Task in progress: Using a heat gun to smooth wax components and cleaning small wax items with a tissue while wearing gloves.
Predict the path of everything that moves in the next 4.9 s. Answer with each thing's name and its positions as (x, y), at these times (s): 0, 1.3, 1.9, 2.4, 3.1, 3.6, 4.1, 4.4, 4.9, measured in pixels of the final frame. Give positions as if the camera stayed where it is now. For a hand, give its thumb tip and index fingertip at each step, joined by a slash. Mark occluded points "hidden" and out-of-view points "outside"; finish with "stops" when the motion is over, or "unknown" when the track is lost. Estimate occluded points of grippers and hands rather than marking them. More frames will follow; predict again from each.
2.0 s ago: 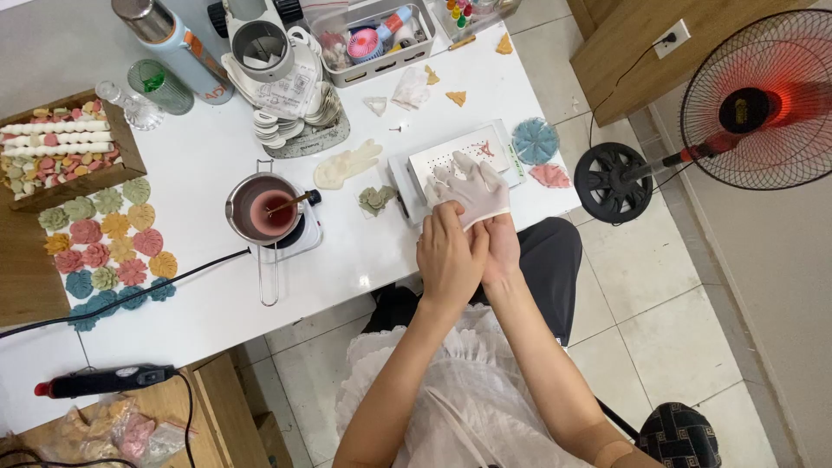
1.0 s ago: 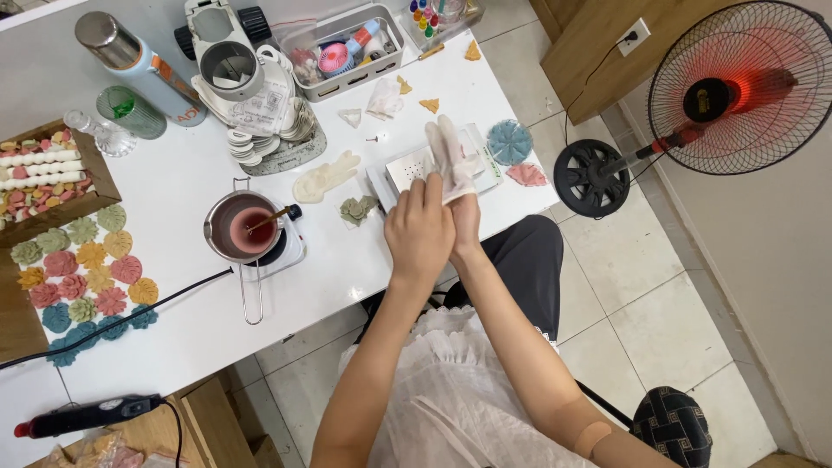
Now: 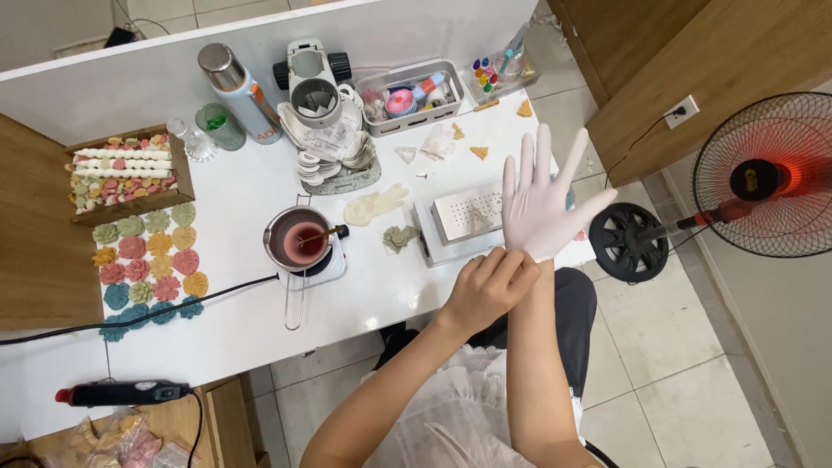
left hand: (517, 263)/(519, 267) (526, 359)/(528, 372) (524, 308)/(552, 345) (559, 342)/(570, 346) (367, 220)/(342, 207) (397, 160)/(386, 168) (429, 120)/(426, 136) (449, 181)/(451, 183) (467, 234)/(467, 224)
right hand: (615, 190)/(581, 130) (592, 338)/(524, 345) (581, 331)/(563, 211) (689, 296)/(680, 180) unknown

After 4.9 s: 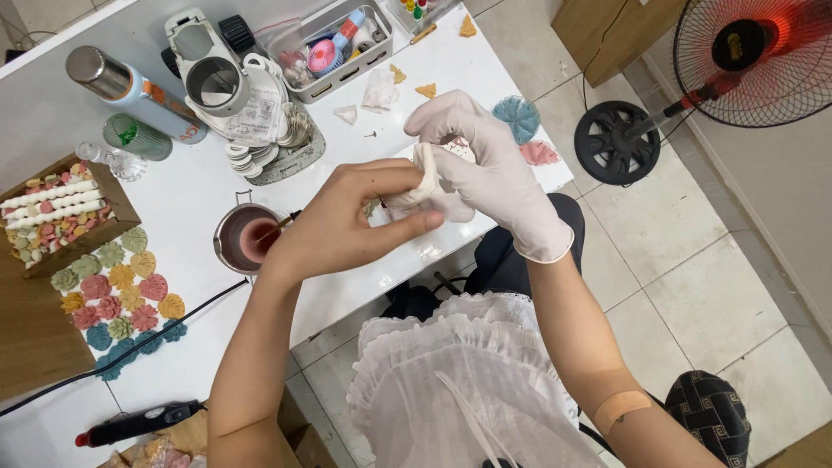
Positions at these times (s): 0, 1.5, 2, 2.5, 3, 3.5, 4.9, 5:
left hand: (433, 219)/(433, 203) (398, 252)/(407, 260) (363, 225)/(391, 225) (372, 209)/(371, 187) (308, 203)/(363, 156) (343, 241)/(360, 197) (286, 230)/(363, 175) (252, 226)/(324, 168)
right hand: (423, 157)/(430, 154) (402, 246)/(403, 241) (392, 253)/(389, 242) (390, 250)/(394, 240) (380, 262)/(376, 250) (393, 266)/(386, 250) (431, 169)/(432, 155) (418, 220)/(424, 192)

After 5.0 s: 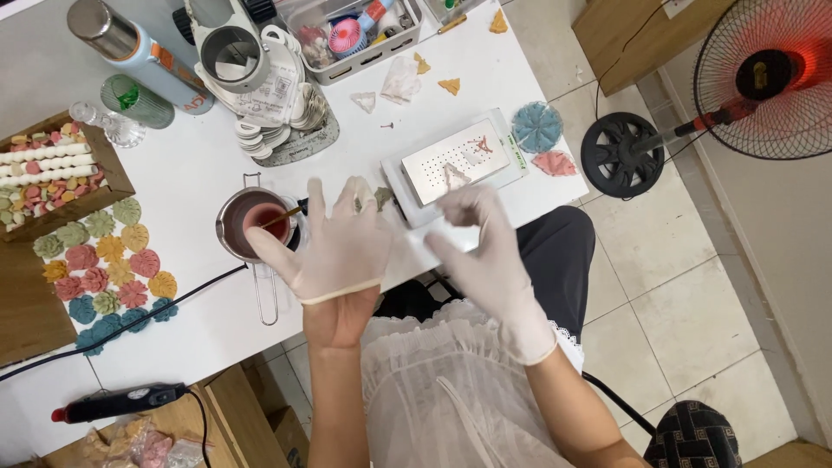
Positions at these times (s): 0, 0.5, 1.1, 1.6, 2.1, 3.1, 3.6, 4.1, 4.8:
left hand: (254, 239)/(332, 179) (311, 204)/(299, 167) (261, 174)/(267, 153) (353, 125)/(323, 87) (196, 95)/(271, 21) (387, 240)/(490, 259) (429, 255)/(517, 291) (449, 258)/(586, 326) (440, 313)/(438, 168)
right hand: (428, 242)/(436, 213) (376, 230)/(380, 214) (352, 242)/(355, 232) (406, 187)/(384, 169) (384, 252)/(377, 236) unknown

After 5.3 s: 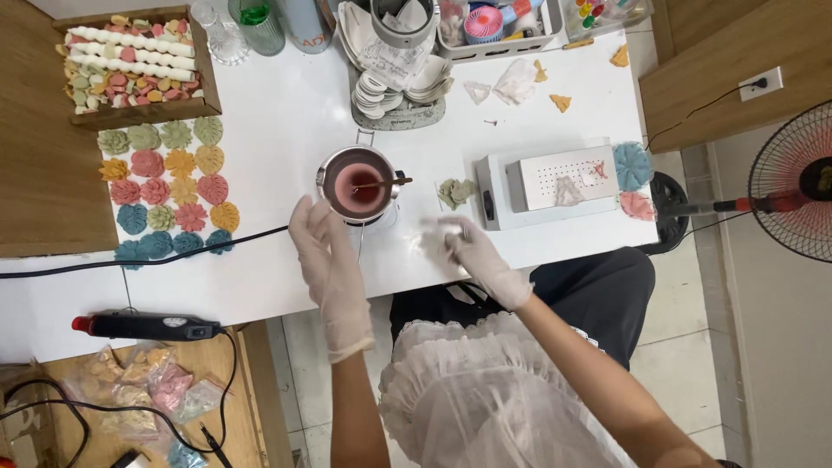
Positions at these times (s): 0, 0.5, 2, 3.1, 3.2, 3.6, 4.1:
black heat gun with red nozzle: (146, 326) (146, 326) (146, 326) (146, 326) (146, 326) (146, 326) (128, 315)
left hand: (333, 217)/(316, 198) (342, 251)/(371, 254) (346, 207)/(324, 191) (468, 232)/(459, 199) (463, 237)/(453, 206) (342, 291)/(329, 280) (172, 310)/(163, 341)
right hand: (449, 237)/(439, 226) (421, 185)/(402, 166) (514, 276)/(509, 262) (578, 207)/(609, 183) (581, 209)/(616, 186) (604, 204)/(642, 187) (646, 195)/(662, 186)

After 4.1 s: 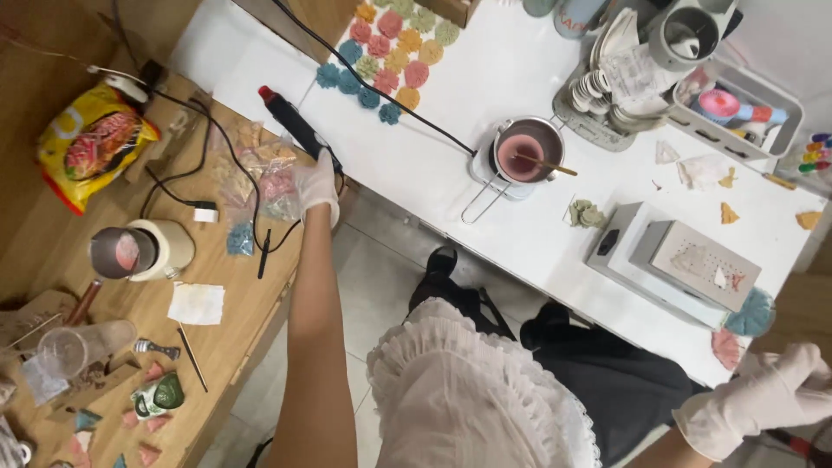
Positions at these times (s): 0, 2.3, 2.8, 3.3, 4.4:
black heat gun with red nozzle: (298, 127) hidden (606, 318) (621, 308) (634, 222)
right hand: (788, 358)/(813, 361) (804, 339)/(822, 317) (582, 321)/(578, 294) (616, 323)/(637, 284) (676, 305)/(724, 268)

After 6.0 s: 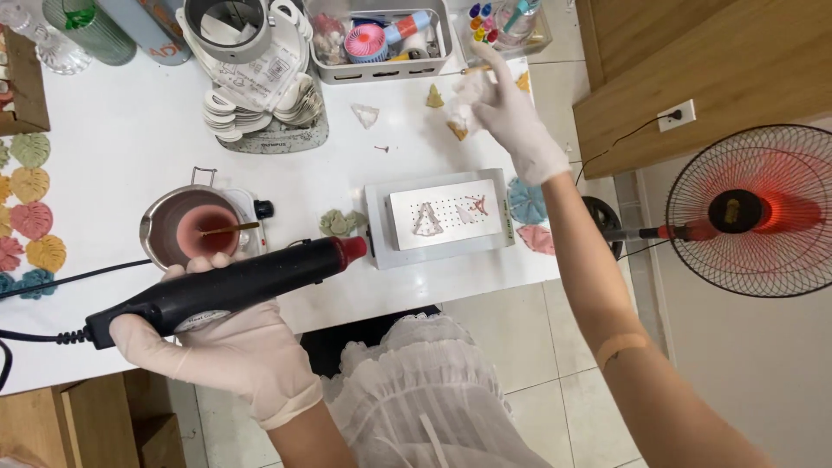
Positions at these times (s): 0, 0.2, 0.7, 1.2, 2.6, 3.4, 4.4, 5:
black heat gun with red nozzle: (227, 291) (238, 301) (265, 321) (298, 278) (292, 256) (298, 256) (305, 245) (303, 244)
crumpled white tissue: (468, 99) (530, 182) (482, 218) (444, 211) (423, 201) (412, 208) stops
left hand: (111, 330)/(176, 275) (123, 341)/(184, 287) (158, 364)/(213, 288) (216, 304)/(242, 258) (209, 279)/(235, 235) (224, 270)/(240, 237) (240, 257)/(254, 237) (239, 256)/(258, 239)
right hand: (477, 114)/(475, 49) (532, 185)/(537, 157) (484, 222)/(511, 206) (453, 227)/(442, 205) (428, 212)/(427, 201) (423, 218)/(419, 205) stops

